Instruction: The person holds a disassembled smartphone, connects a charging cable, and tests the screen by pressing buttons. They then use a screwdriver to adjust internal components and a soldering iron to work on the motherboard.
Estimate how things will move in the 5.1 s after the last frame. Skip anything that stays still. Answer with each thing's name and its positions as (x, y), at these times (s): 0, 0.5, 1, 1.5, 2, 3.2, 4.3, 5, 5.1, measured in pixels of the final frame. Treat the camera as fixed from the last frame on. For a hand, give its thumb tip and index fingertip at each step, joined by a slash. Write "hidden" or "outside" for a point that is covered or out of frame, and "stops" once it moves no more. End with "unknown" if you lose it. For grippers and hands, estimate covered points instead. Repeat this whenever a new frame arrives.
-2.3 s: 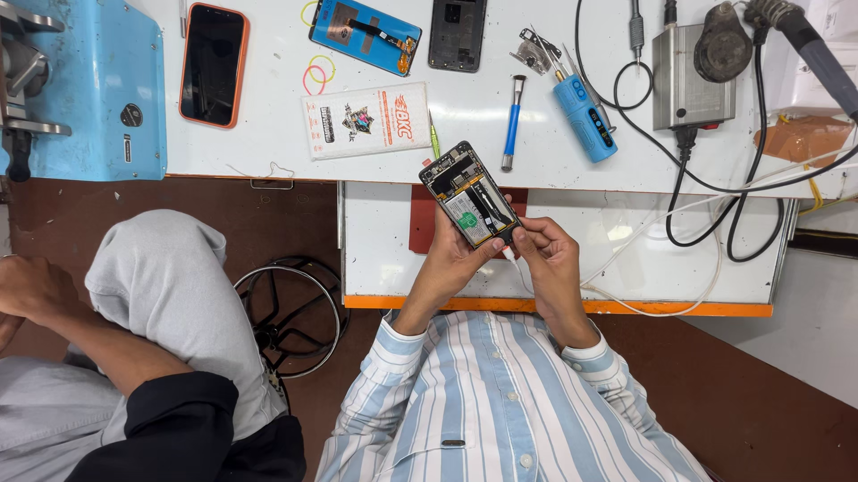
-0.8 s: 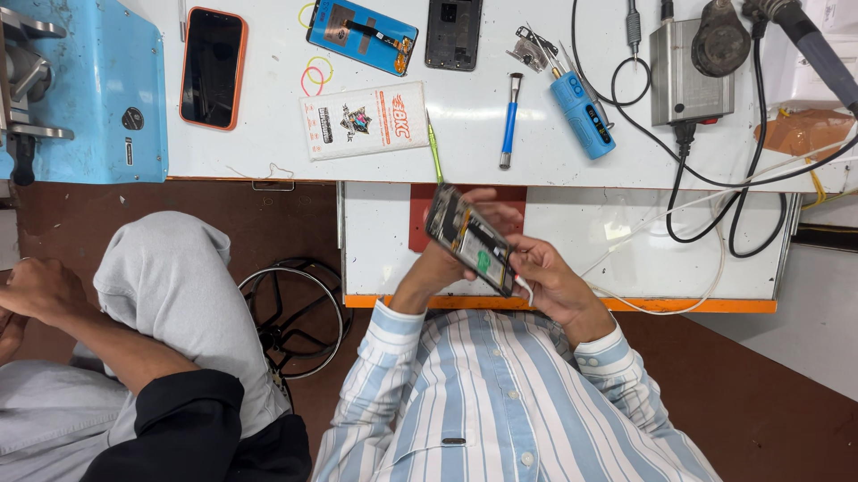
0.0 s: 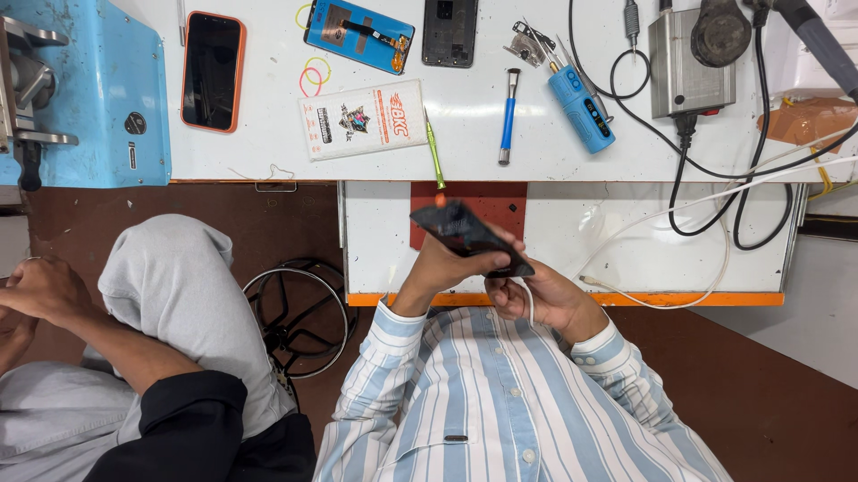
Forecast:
black smartphone: (472, 238) (485, 225) (473, 261) (482, 256) (486, 254) (489, 252) (500, 245) stops
white charging cable: (531, 305) (519, 312) (495, 358) (498, 347) (494, 342) (494, 339) (497, 330) (503, 333) (504, 332)
left hand: (503, 259)/(504, 238) (507, 232)/(506, 210) (461, 248)/(483, 234) (489, 248)/(498, 243) (494, 251)/(504, 250) (499, 249)/(509, 248) (516, 236)/(517, 235) stops
right hand: (509, 254)/(497, 270) (546, 219)/(531, 227) (529, 266)/(515, 266) (512, 256)/(507, 250) (514, 253)/(512, 253) (517, 252)/(517, 253) (533, 235)/(530, 233) (535, 239)/(532, 241) (534, 238)/(533, 241)

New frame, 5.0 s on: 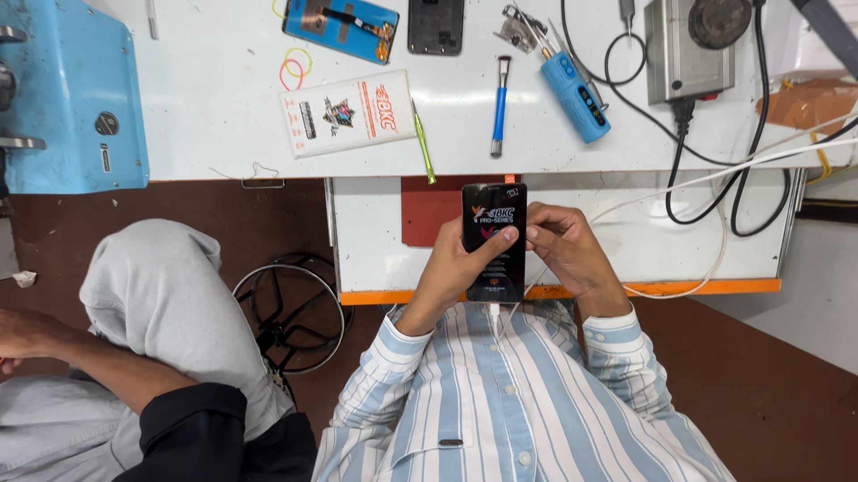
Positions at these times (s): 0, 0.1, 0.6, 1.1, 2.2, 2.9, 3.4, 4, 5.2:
black smartphone: (493, 242) (493, 242) (501, 225) (505, 166) (508, 97) (504, 104) (503, 104) (501, 100) (503, 87)
white charging cable: (496, 331) (497, 330) (510, 316) (503, 260) (498, 193) (499, 196) (499, 198) (497, 194) (492, 175)
left hand: (512, 234)/(511, 233) (512, 234)/(510, 231) (515, 214)/(513, 210) (462, 131)/(507, 148) (460, 65)/(498, 112) (459, 70)/(495, 94) (457, 70)/(499, 86) (450, 73)/(490, 86) (456, 63)/(503, 86)
right hand: (528, 232)/(525, 235) (527, 231)/(526, 235) (556, 213)/(532, 218) (563, 152)/(541, 158) (552, 42)/(543, 76) (543, 53)/(533, 87) (541, 56)/(533, 90) (552, 54)/(534, 85) (536, 70)/(551, 43)

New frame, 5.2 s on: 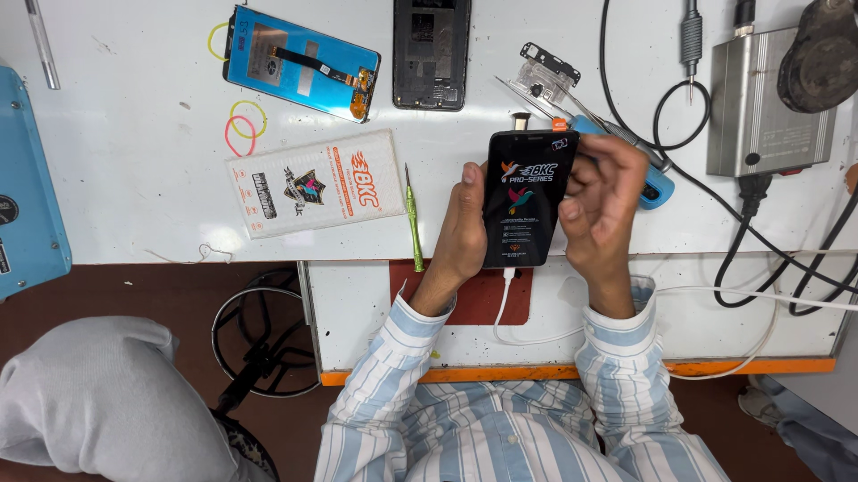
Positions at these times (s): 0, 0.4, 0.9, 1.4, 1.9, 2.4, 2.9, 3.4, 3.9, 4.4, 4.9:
left hand: (467, 168)/(525, 172) (479, 186)/(534, 178) (479, 182)/(536, 175) (498, 196)/(539, 177) (498, 191)/(539, 175) (500, 192)/(538, 184) (498, 191)/(539, 173) (500, 195)/(540, 182) (459, 169)/(516, 160) (455, 163)/(529, 163) (454, 159)/(535, 151)
right hand: (572, 207)/(593, 150) (525, 221)/(558, 171) (529, 215)/(565, 161) (526, 209)/(567, 170) (529, 207)/(569, 171) (530, 207)/(571, 171) (530, 208)/(569, 175) (531, 206)/(568, 175) (573, 209)/(616, 141) (520, 209)/(586, 119) (519, 219)/(571, 131)

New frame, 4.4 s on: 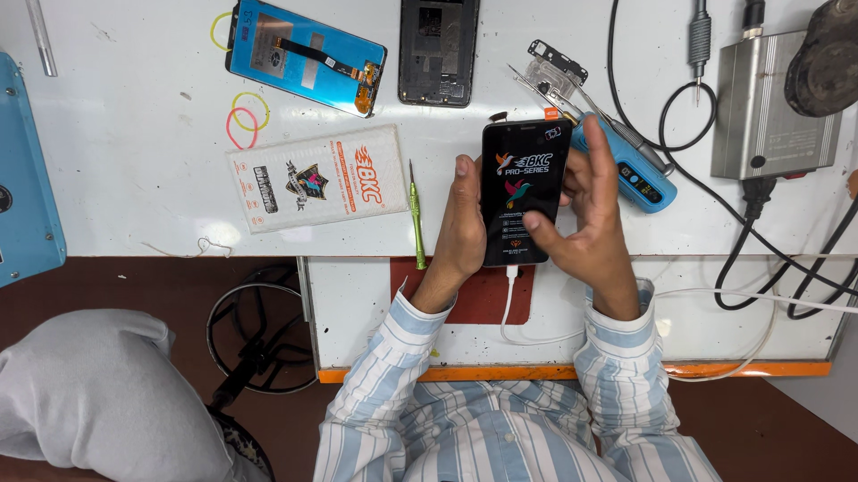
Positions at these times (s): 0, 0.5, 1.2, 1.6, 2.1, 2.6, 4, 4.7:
black smartphone: (521, 193) (521, 193) (519, 189) (512, 190) (477, 207) (510, 213) (516, 218) (519, 218)
white charging cable: (508, 303) (507, 303) (509, 302) (509, 305) (498, 322) (494, 318) stops
left hand: (460, 163)/(534, 164) (459, 159)/(540, 152) (456, 162)/(530, 162) (490, 154)/(523, 169) (471, 195)/(495, 189) (532, 206)/(531, 204) (540, 215)/(538, 207) (541, 216)/(539, 208)
right hand: (524, 211)/(593, 120) (523, 220)/(577, 133) (542, 220)/(577, 133) (560, 209)/(569, 136) (568, 218)/(568, 155) (558, 221)/(552, 211) (550, 225)/(557, 223) (554, 226)/(560, 226)

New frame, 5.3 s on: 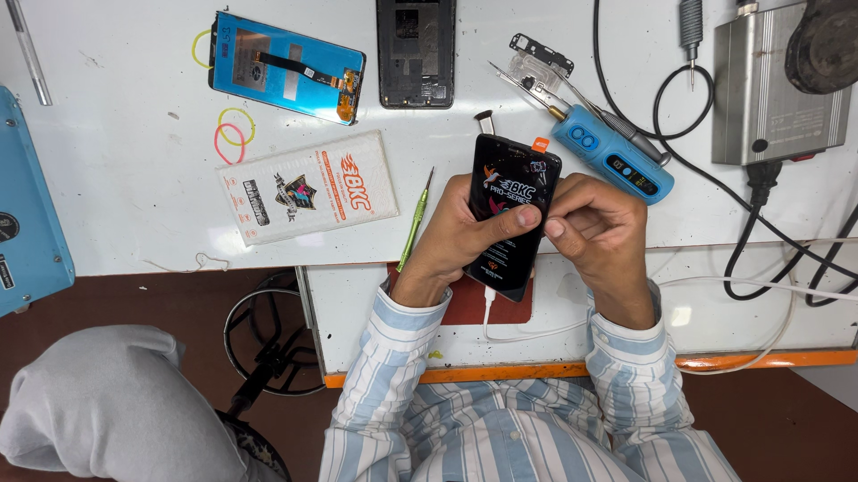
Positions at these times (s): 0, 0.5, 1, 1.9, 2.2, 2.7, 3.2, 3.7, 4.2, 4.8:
black smartphone: (511, 217) (516, 211) (519, 209) (518, 190) (518, 190) (518, 191) (522, 186) (530, 173) (521, 165) (508, 162)
white charging cable: (485, 321) (488, 318) (487, 317) (513, 304) (511, 304) (510, 304) (508, 301) (500, 285) (501, 279) (495, 278)
left hand: (531, 215)/(530, 209) (542, 208)/(542, 201) (542, 206)/(545, 198) (461, 176)/(512, 192) (460, 174)/(512, 191) (459, 172)/(509, 192) (437, 171)/(524, 156) (442, 175)/(514, 144) (449, 158)/(521, 147) (452, 152)/(534, 154)
right hand: (547, 223)/(553, 224) (556, 213)/(561, 211) (564, 209)/(567, 206) (549, 200)/(559, 177) (547, 200)/(560, 177) (549, 200)/(559, 178) (554, 199)/(564, 178) (559, 191)/(568, 173) (547, 180)/(560, 162) (512, 201)/(546, 154)

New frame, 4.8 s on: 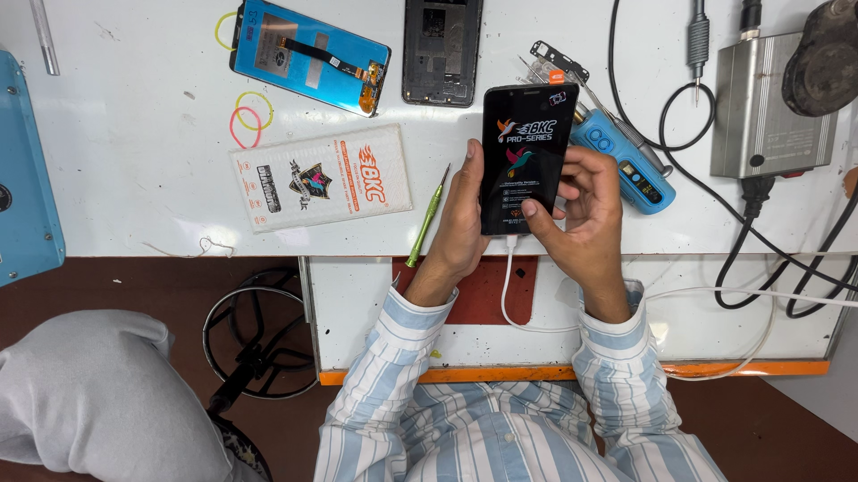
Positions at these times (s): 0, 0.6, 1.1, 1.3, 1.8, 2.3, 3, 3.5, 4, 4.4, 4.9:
black smartphone: (524, 161) (529, 162) (557, 185) (564, 191) (560, 190) (560, 191) (561, 191) (560, 191) (557, 192) (557, 191) (537, 173)
white charging cable: (507, 274) (508, 275) (499, 282) (498, 284) (501, 285) (498, 287) (498, 287) (497, 287) (497, 288) (497, 287) (510, 284)
left hand: (472, 147)/(550, 154) (478, 145)/(550, 157) (510, 161)/(576, 182) (519, 166)/(580, 190) (534, 174)/(576, 176) (545, 180)/(579, 177) (545, 181)/(575, 180) (543, 180)/(573, 184) (542, 184)/(560, 202) (542, 184)/(558, 200) (516, 155)/(563, 146)
right hand: (524, 200)/(561, 155) (537, 196)/(565, 161) (621, 200)/(639, 134) (626, 204)/(628, 136) (619, 194)/(604, 157) (619, 192)/(608, 146) (601, 211)/(595, 168) (598, 234)/(584, 197) (551, 224)/(566, 166) (558, 225)/(567, 149) (625, 206)/(632, 132)

